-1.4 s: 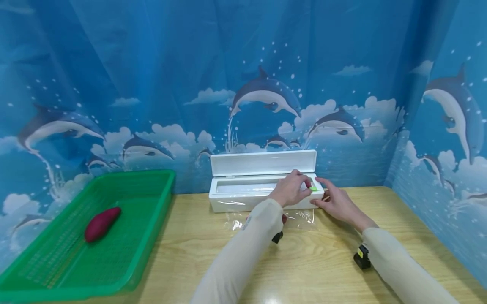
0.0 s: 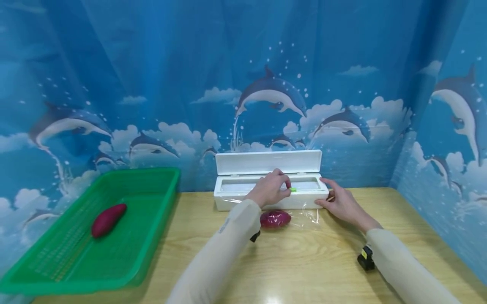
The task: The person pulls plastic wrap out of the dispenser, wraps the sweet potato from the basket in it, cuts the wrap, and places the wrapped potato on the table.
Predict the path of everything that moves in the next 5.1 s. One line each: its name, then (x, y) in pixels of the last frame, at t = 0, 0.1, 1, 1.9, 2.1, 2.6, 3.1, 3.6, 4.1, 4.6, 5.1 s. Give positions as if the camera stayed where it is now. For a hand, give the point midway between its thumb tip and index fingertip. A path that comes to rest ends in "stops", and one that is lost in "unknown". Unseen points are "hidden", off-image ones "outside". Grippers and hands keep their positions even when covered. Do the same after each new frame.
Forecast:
green slide cutter: (293, 190) (290, 190) (275, 190) (252, 191) (245, 191) (237, 191) (220, 191) hidden hidden hidden hidden
left hand: (290, 191) (287, 191) (273, 192) (249, 191) (243, 191) (237, 192) (220, 194) (235, 189) (243, 195) (239, 196) (238, 202)
right hand: (318, 189) (318, 190) (318, 190) (318, 189) (318, 190) (317, 190) (318, 189) (318, 190) (321, 191) (312, 195) (314, 202)

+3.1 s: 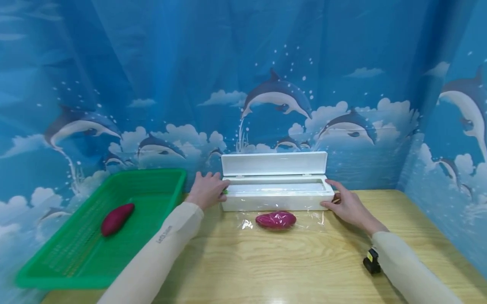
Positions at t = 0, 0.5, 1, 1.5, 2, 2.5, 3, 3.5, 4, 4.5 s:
sheet of clear plastic wrap: (279, 218) (279, 218) (279, 218) (279, 215) (279, 216) (280, 224) (280, 225) (290, 226) (284, 227) (278, 228)
left hand: (226, 194) (241, 189) (248, 196) (244, 196) (243, 203) (240, 224) (245, 230) (284, 230) (283, 225) (277, 224)
right hand: (324, 191) (323, 192) (327, 192) (317, 197) (319, 203) (322, 226) (320, 240) (300, 225) (302, 226) (298, 222)

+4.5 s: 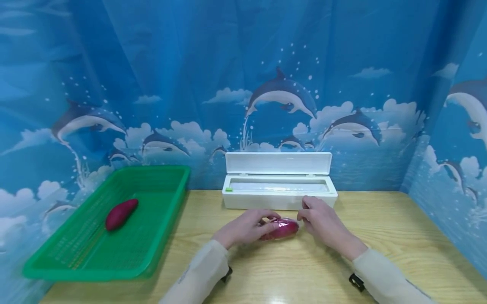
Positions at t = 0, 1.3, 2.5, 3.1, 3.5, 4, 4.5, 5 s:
purple sweet potato: (279, 228) (276, 225) (286, 215) (285, 217) (285, 218) (303, 214) (350, 200) (377, 206)
sheet of clear plastic wrap: (281, 227) (276, 225) (286, 215) (285, 217) (285, 218) (303, 214) (350, 200) (377, 205)
left hand: (280, 223) (259, 224) (278, 217) (272, 214) (272, 216) (262, 199) (255, 197) (255, 200)
right hand: (301, 221) (280, 224) (290, 214) (286, 219) (287, 220) (307, 215) (356, 201) (382, 205)

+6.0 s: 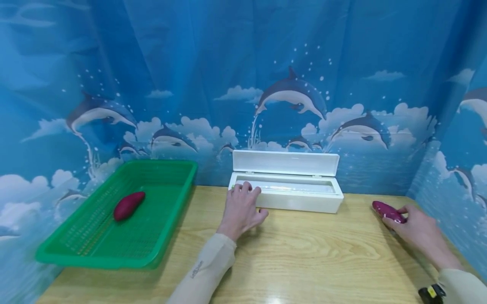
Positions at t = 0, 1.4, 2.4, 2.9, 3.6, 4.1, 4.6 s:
sheet of clear plastic wrap: hidden hidden (288, 184) (283, 181) (284, 178) (286, 173) (286, 168)
left hand: (260, 201) (261, 199) (259, 182) (244, 179) (242, 167) (242, 161) (242, 155)
right hand: (393, 216) (388, 206) (318, 187) (321, 181) (325, 171) (328, 163) (329, 158)

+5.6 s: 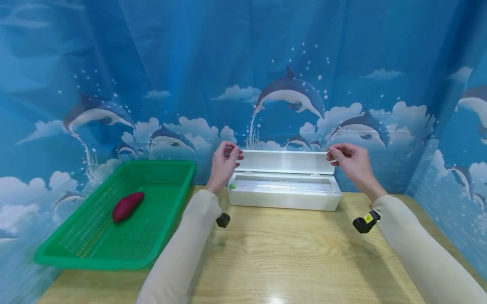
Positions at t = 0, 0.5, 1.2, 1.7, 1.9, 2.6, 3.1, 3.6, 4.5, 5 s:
sheet of clear plastic wrap: (285, 165) (286, 164) (286, 159) (286, 155) (286, 154) (287, 150) (287, 148) (289, 152) (292, 177) (291, 197)
left hand: (238, 147) (237, 142) (236, 136) (235, 130) (234, 127) (233, 122) (233, 118) (232, 124) (231, 162) (231, 191)
right hand: (330, 148) (333, 143) (335, 136) (338, 129) (339, 126) (342, 120) (345, 116) (350, 123) (360, 163) (355, 195)

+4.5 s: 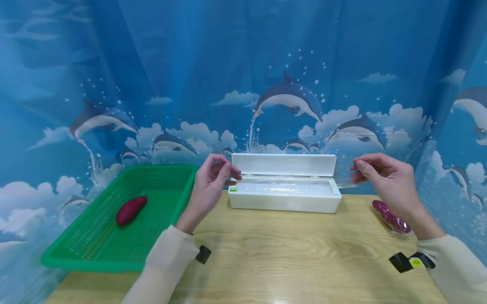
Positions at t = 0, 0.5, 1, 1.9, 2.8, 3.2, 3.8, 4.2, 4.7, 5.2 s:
sheet of clear plastic wrap: (291, 179) (290, 198) (290, 216) (287, 229) (281, 234) stops
left hand: (230, 164) (231, 193) (236, 217) (243, 246) (242, 235) (222, 215) (194, 193) (177, 183) (163, 185) (146, 200)
right hand: (356, 164) (353, 196) (347, 223) (343, 260) (333, 240) (327, 249) stops

